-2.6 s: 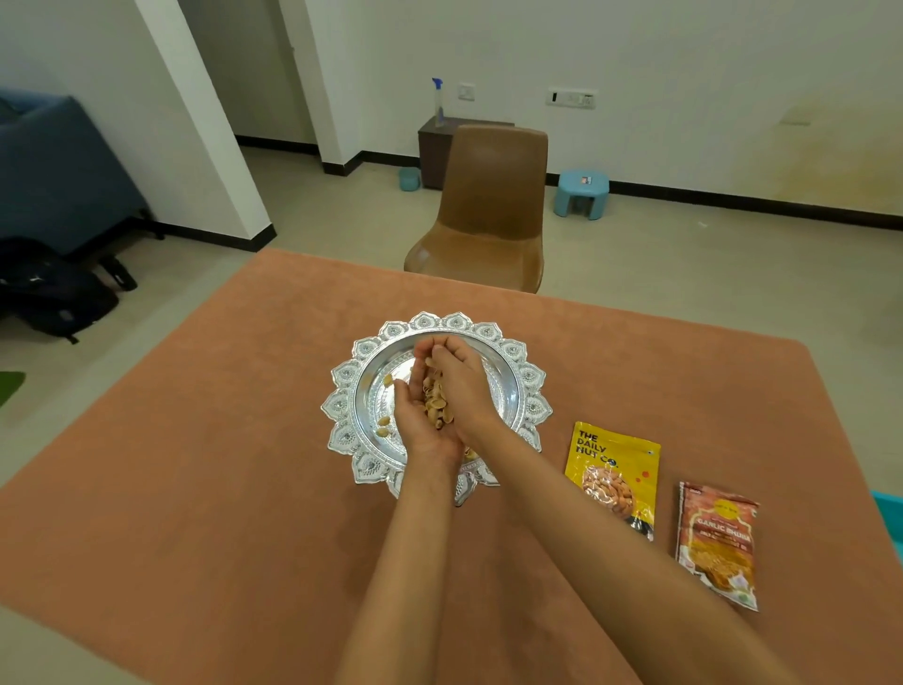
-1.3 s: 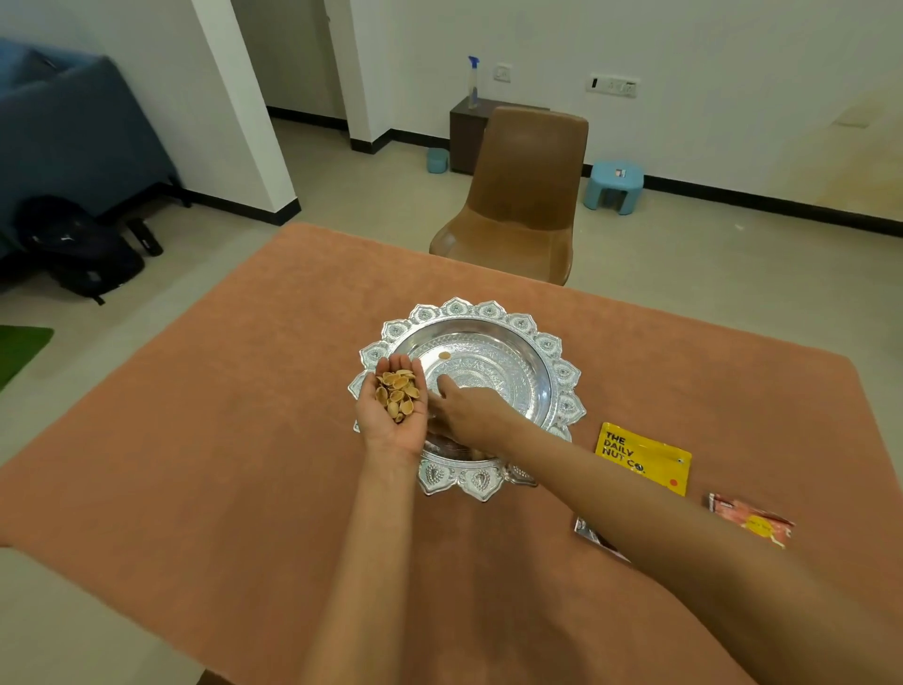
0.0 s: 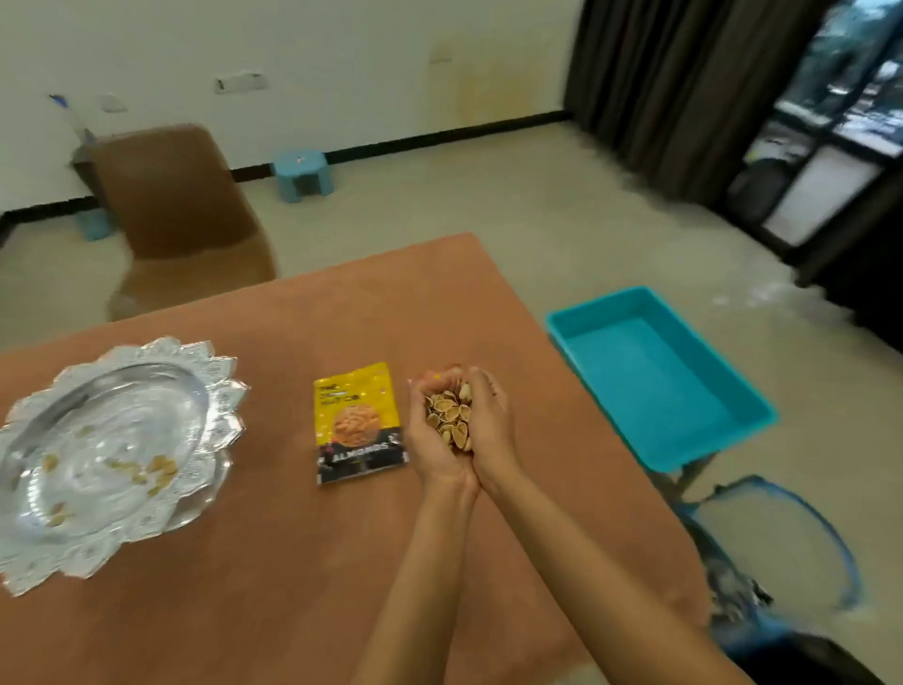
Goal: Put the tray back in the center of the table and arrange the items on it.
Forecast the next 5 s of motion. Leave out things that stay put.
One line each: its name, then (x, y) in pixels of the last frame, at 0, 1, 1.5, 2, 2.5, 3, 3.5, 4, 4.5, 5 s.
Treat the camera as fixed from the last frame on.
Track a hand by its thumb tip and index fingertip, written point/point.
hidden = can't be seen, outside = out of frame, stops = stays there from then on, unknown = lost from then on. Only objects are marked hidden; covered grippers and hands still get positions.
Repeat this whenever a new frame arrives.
large handful of nut shells: (450, 415) outside outside outside outside outside hidden hidden hidden hidden
small bunch of nut shells: (145, 472) (145, 472) (145, 472) (145, 472) (145, 472) (145, 472) (145, 472) (145, 472) (189, 475) hidden
left hand: (423, 389)/(449, 381) outside outside outside (879, 678)/outside outside (560, 466)/(604, 457) (154, 436)/(163, 432) (2, 518)/outside (17, 521)/outside
right hand: (464, 376)/(450, 387) outside outside outside outside outside (652, 474)/(627, 460) (246, 396)/(227, 394) (110, 437)/(128, 395) (44, 510)/(23, 504)

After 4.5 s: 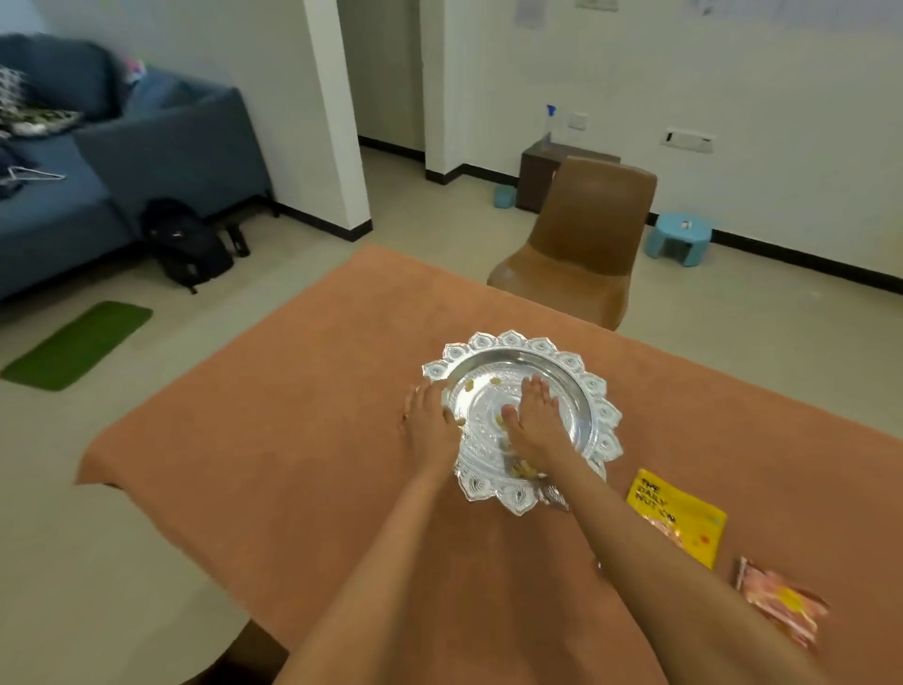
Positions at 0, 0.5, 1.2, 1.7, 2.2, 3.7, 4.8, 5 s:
small bunch of nut shells: (519, 465) hidden hidden (466, 430) hidden hidden outside outside
left hand: (439, 410)/(439, 383) (438, 414)/(439, 383) (431, 422)/(436, 384) (439, 417)/(436, 385) (481, 420)/(474, 413) (795, 622)/(808, 621) outside outside
right hand: (506, 402)/(527, 378) (460, 426)/(446, 406) (484, 435)/(492, 441) (457, 441)/(474, 459) (579, 398)/(575, 425) (837, 640)/(847, 679) outside outside

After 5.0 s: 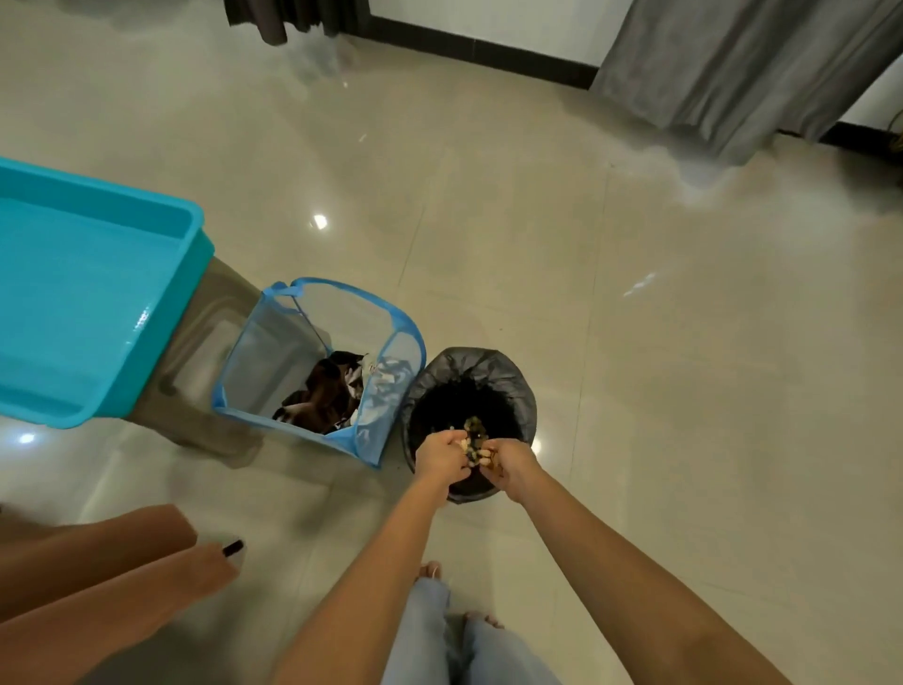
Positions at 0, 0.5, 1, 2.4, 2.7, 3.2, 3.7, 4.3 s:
left hand: (455, 446)/(466, 439) (456, 441)/(460, 432) (388, 441)/(403, 440) unknown
right hand: (491, 447)/(484, 448) (499, 409)/(485, 415) (460, 404)/(456, 397) outside outside unknown

